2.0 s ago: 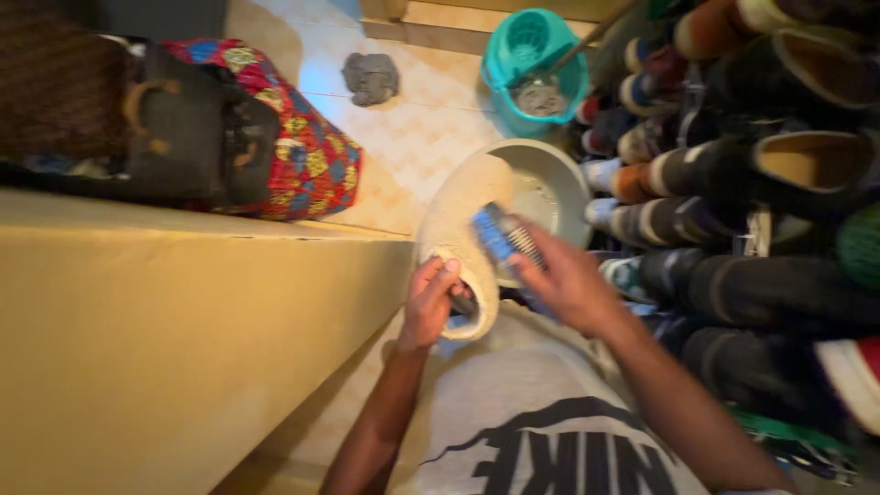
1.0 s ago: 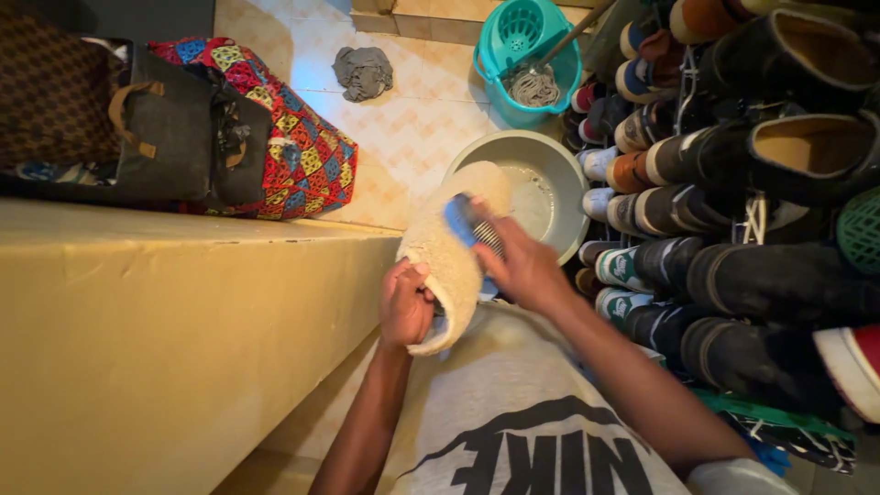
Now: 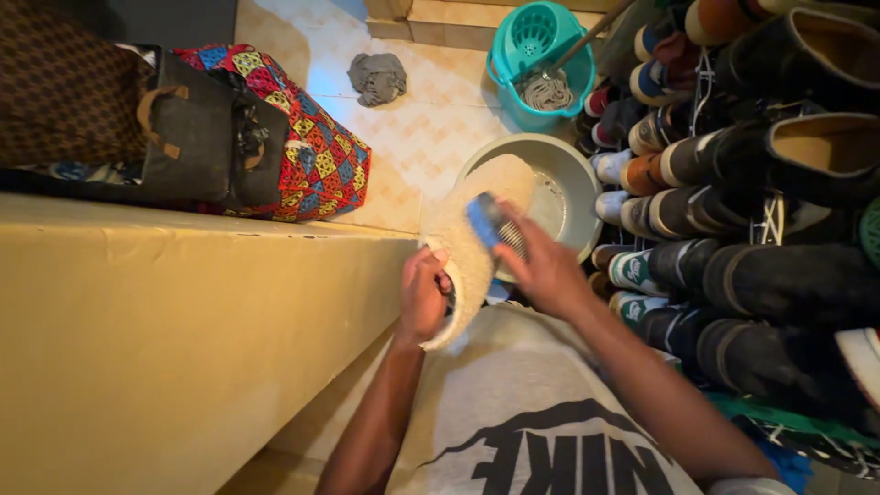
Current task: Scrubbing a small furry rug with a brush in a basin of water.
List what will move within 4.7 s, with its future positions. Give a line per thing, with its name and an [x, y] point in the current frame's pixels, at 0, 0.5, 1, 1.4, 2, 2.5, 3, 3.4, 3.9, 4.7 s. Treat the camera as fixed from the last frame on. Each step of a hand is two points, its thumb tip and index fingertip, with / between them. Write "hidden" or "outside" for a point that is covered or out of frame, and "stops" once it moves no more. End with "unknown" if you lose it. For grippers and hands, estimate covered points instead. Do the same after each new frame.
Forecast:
cream furry slipper: [462, 242] [465, 248] [441, 240] [456, 239] [448, 234] [455, 222] [446, 215] [448, 222] [470, 221] [480, 231]
blue-bristled scrub brush: [496, 230] [505, 223] [493, 253] [534, 226] [524, 215] [544, 201] [517, 195] [515, 218] [520, 220] [547, 217]
left hand: [440, 254]/[445, 267] [447, 262]/[447, 279] [457, 264]/[456, 283] [453, 259]/[445, 280] [451, 249]/[450, 271] [446, 241]/[447, 261] [425, 240]/[427, 256] [420, 243]/[426, 251] [443, 242]/[451, 250] [453, 259]/[460, 269]
right hand: [498, 250]/[506, 204] [505, 245]/[516, 203] [498, 264]/[506, 208] [531, 225]/[544, 189] [518, 219]/[527, 182] [537, 209]/[545, 179] [510, 202]/[535, 166] [513, 239]/[532, 206] [519, 241]/[535, 210] [542, 218]/[552, 208]

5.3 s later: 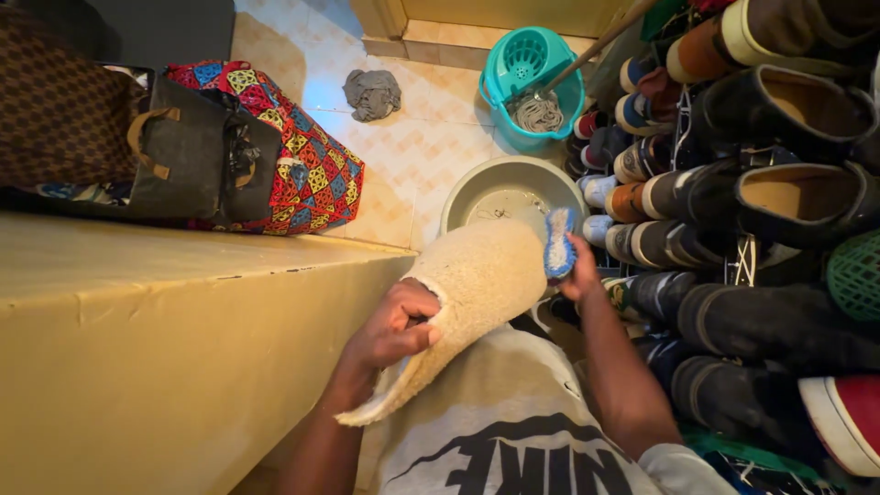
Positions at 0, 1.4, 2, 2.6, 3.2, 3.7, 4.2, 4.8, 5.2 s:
cream furry slipper: [467, 286] [451, 268] [442, 268] [440, 259] [445, 267] [438, 276] [444, 281] [434, 260] [447, 258]
blue-bristled scrub brush: [558, 245] [586, 234] [554, 238] [475, 313] [524, 284] [564, 233] [567, 226] [469, 256] [510, 247]
left hand: [432, 342]/[405, 322] [420, 286]/[433, 257] [425, 282]/[435, 252] [444, 292]/[457, 259] [426, 287]/[437, 262] [412, 304]/[418, 276] [415, 303]/[422, 276] [413, 264]/[419, 259] [419, 272]/[422, 260]
right hand: [572, 231]/[551, 235] [592, 231]/[578, 224] [584, 219]/[548, 207] [465, 264]/[466, 248] [514, 245]/[510, 243] [572, 202]/[574, 201] [554, 212]/[560, 219] [467, 252]/[486, 199] [499, 252]/[522, 205]

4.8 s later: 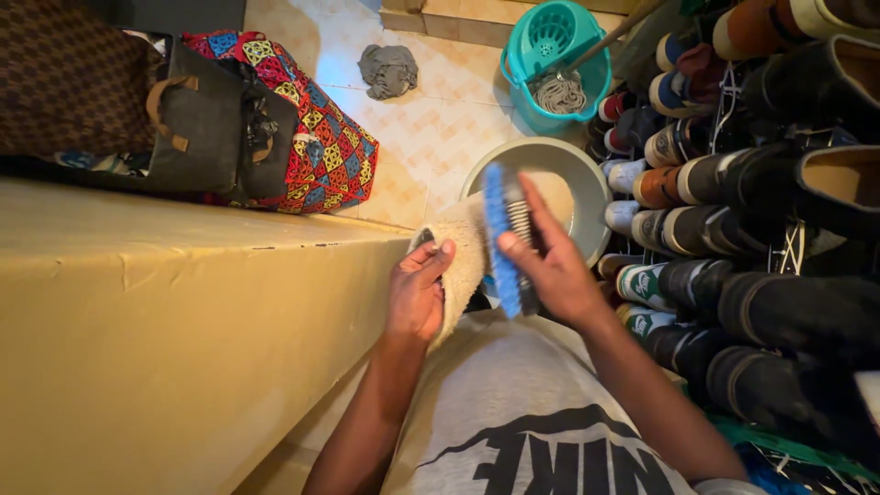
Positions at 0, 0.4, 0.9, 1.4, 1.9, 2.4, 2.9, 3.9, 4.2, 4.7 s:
cream furry slipper: [467, 242] [480, 241] [480, 229] [478, 233] [478, 235] [480, 227] [485, 244] [485, 249] [474, 249] [452, 232]
blue-bristled scrub brush: [509, 239] [545, 231] [529, 225] [526, 224] [554, 223] [566, 225] [575, 264] [551, 283] [596, 247] [592, 228]
left hand: [445, 246]/[451, 240] [451, 254]/[454, 242] [454, 262]/[455, 243] [464, 265]/[463, 238] [446, 263]/[450, 233] [450, 259]/[454, 227] [454, 273]/[467, 236] [464, 279]/[471, 244] [446, 278]/[452, 243] [418, 270]/[422, 233]
right hand: [509, 234]/[528, 179] [535, 236]/[559, 187] [517, 257]/[524, 197] [521, 259]/[524, 201] [553, 239]/[574, 182] [557, 234]/[577, 198] [622, 217]/[547, 226] [536, 243]/[533, 249] [598, 205]/[592, 211] [602, 196]/[597, 200]

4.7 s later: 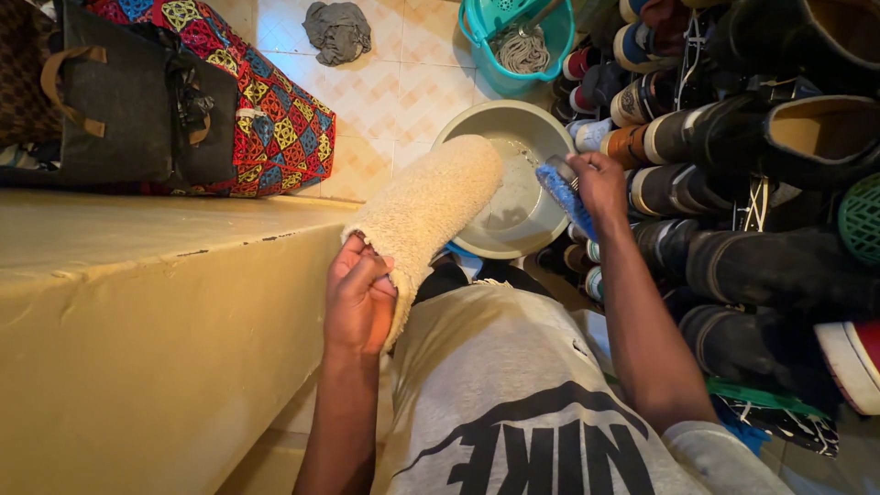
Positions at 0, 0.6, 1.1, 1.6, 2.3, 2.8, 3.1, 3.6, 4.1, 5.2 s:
cream furry slipper: [421, 212] [424, 227] [428, 219] [441, 216] [426, 239] [433, 236] [436, 228] [429, 228] [451, 204] [406, 224]
blue-bristled scrub brush: [565, 195] [565, 204] [512, 212] [530, 210] [473, 223] [561, 245] [534, 259] [536, 234] [438, 254] [465, 223]
left hand: [386, 257]/[387, 216] [386, 260]/[391, 223] [406, 254]/[397, 226] [415, 260]/[405, 226] [400, 268]/[406, 228] [398, 269]/[391, 239] [402, 261]/[389, 239] [400, 260]/[387, 236] [412, 249]/[403, 227] [436, 281]/[443, 228]
right hand: [574, 161]/[570, 166] [576, 164]/[566, 165] [514, 197]/[500, 170] [514, 210]/[535, 160] [482, 251]/[474, 201] [586, 178]/[528, 212] [542, 192]/[505, 223] [588, 167]/[515, 190] [433, 262]/[430, 192] [443, 247]/[451, 196]

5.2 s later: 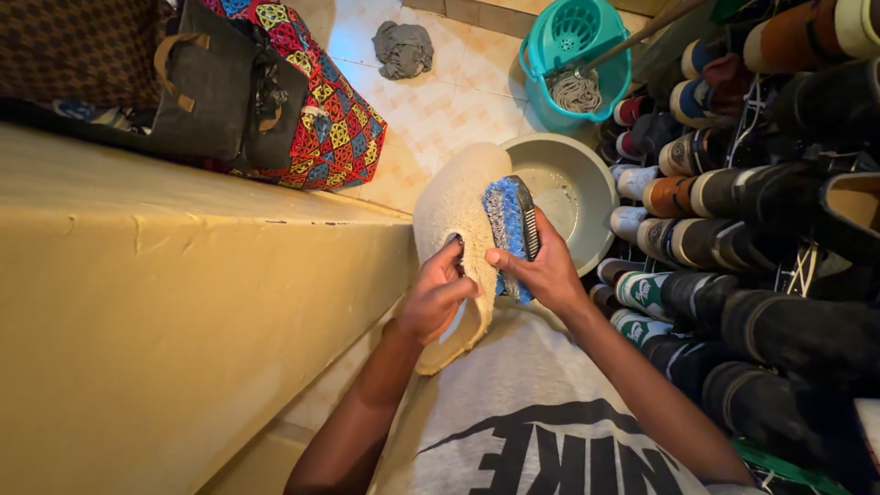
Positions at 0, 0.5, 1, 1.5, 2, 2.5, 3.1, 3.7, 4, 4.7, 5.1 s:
cream furry slipper: [457, 228] [482, 223] [485, 219] [495, 225] [508, 227] [469, 223] [457, 220] [465, 230] [466, 237] [477, 250] [474, 252]
blue-bristled scrub brush: [512, 235] [562, 254] [517, 293] [517, 295] [559, 280] [581, 251] [594, 251] [565, 234] [496, 223] [496, 251] [522, 249]
left hand: [476, 285]/[489, 238] [444, 269]/[466, 224] [465, 277]/[489, 239] [471, 276]/[500, 248] [464, 275]/[491, 234] [423, 271]/[443, 221] [413, 268]/[430, 216] [433, 254]/[443, 209] [442, 258]/[453, 212] [451, 260]/[460, 231] [453, 258]/[464, 214]
right hand: [489, 254]/[501, 209] [607, 193]/[532, 210] [509, 255]/[507, 237] [508, 252]/[510, 248] [559, 237]/[556, 235] [600, 224]/[590, 225] [622, 211]/[600, 219] [587, 211]/[560, 216] [493, 244]/[502, 183] [497, 279]/[509, 212] [514, 273]/[539, 206]

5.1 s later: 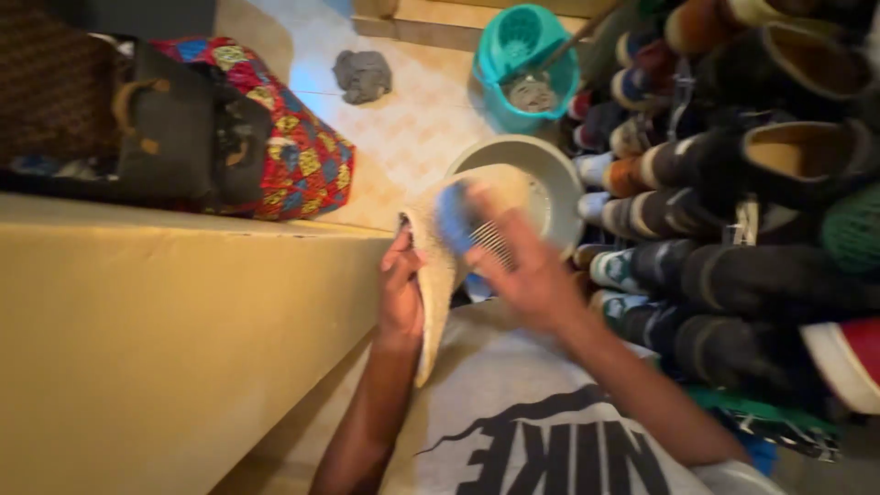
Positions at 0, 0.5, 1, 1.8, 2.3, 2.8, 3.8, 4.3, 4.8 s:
cream furry slipper: [440, 247] [459, 217] [448, 208] [423, 203] [443, 211] [445, 201] [455, 203] [443, 207] [452, 201]
blue-bristled scrub brush: [473, 231] [438, 260] [423, 251] [429, 251] [420, 260] [420, 243] [434, 221] [431, 255] [436, 245]
left hand: [420, 255]/[426, 214] [387, 252]/[411, 229] [388, 242]/[409, 222] [389, 240]/[398, 207] [378, 257]/[411, 232] [385, 244]/[401, 220] [413, 246]/[420, 220] [394, 228]/[421, 220] [396, 230]/[419, 216]
right hand: [471, 255]/[480, 189] [447, 292]/[446, 218] [436, 285]/[432, 206] [440, 276]/[446, 207] [432, 289]/[437, 217] [431, 271]/[433, 199] [437, 248]/[446, 179] [441, 285]/[444, 209] [445, 275]/[445, 203]

